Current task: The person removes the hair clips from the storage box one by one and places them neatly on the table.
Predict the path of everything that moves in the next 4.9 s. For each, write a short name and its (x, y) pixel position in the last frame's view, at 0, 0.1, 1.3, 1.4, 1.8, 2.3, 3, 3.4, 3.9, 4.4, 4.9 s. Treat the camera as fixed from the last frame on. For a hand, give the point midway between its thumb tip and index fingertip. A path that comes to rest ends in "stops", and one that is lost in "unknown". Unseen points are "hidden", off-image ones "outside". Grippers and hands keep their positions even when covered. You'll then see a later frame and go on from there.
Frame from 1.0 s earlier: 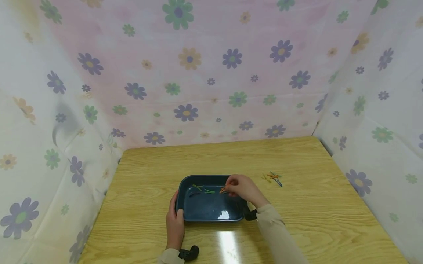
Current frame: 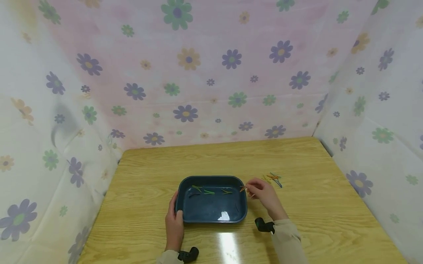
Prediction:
orange hair clip: (244, 189) (247, 188) (265, 191) (265, 191) (266, 189) (270, 186) (274, 185) stops
right hand: (251, 185) (254, 184) (274, 189) (274, 189) (275, 189) (280, 186) (283, 185) stops

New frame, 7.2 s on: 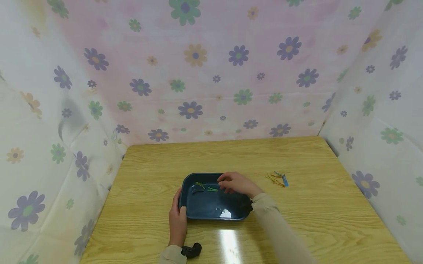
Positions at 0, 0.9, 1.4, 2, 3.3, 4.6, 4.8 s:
green hair clip: (212, 189) (212, 189) (211, 189) (212, 192) (213, 185) (228, 178) (231, 179)
right hand: (222, 183) (219, 189) (217, 192) (217, 195) (219, 190) (234, 181) (237, 181)

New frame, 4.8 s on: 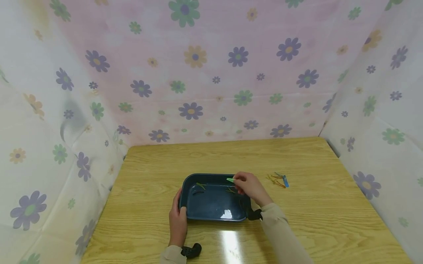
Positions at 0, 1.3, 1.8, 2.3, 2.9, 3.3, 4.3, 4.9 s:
green hair clip: (231, 180) (248, 179) (257, 183) (261, 181) (263, 176) stops
right hand: (237, 182) (254, 182) (264, 185) (267, 184) (270, 179) stops

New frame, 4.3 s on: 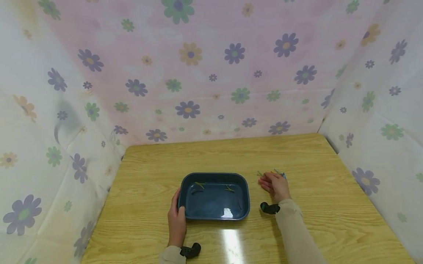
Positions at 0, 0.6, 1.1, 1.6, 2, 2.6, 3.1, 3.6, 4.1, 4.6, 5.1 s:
right hand: (270, 174) (269, 174) (263, 171) (259, 165) (252, 164) (235, 167) (222, 175) (213, 181) (207, 184) (204, 188) (201, 190)

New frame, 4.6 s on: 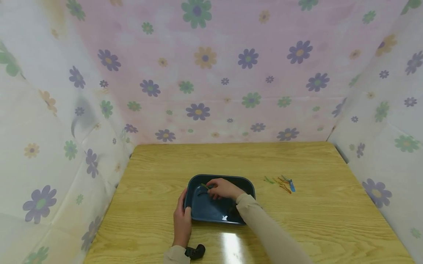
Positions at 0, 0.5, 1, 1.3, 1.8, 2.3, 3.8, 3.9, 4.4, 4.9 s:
dark red hair clip: (203, 194) (203, 194) (203, 192) (203, 192) (207, 190) (212, 189) (217, 188) (217, 188) (220, 186) (226, 183)
right hand: (211, 189) (207, 191) (207, 192) (207, 193) (210, 196) (215, 198) (219, 187) (220, 186) (223, 184) (229, 182)

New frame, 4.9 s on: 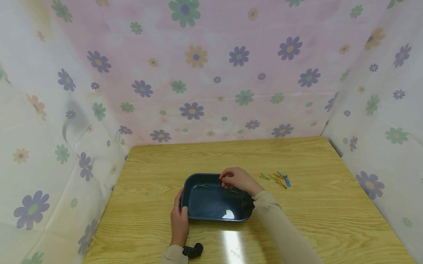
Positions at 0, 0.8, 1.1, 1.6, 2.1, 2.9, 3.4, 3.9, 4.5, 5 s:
dark red hair clip: (221, 181) (228, 176) (231, 174) (239, 170) (249, 172) (259, 181) (262, 183) (263, 183) stops
right hand: (224, 180) (231, 173) (235, 171) (243, 167) (254, 168) (265, 177) (269, 180) (270, 180) stops

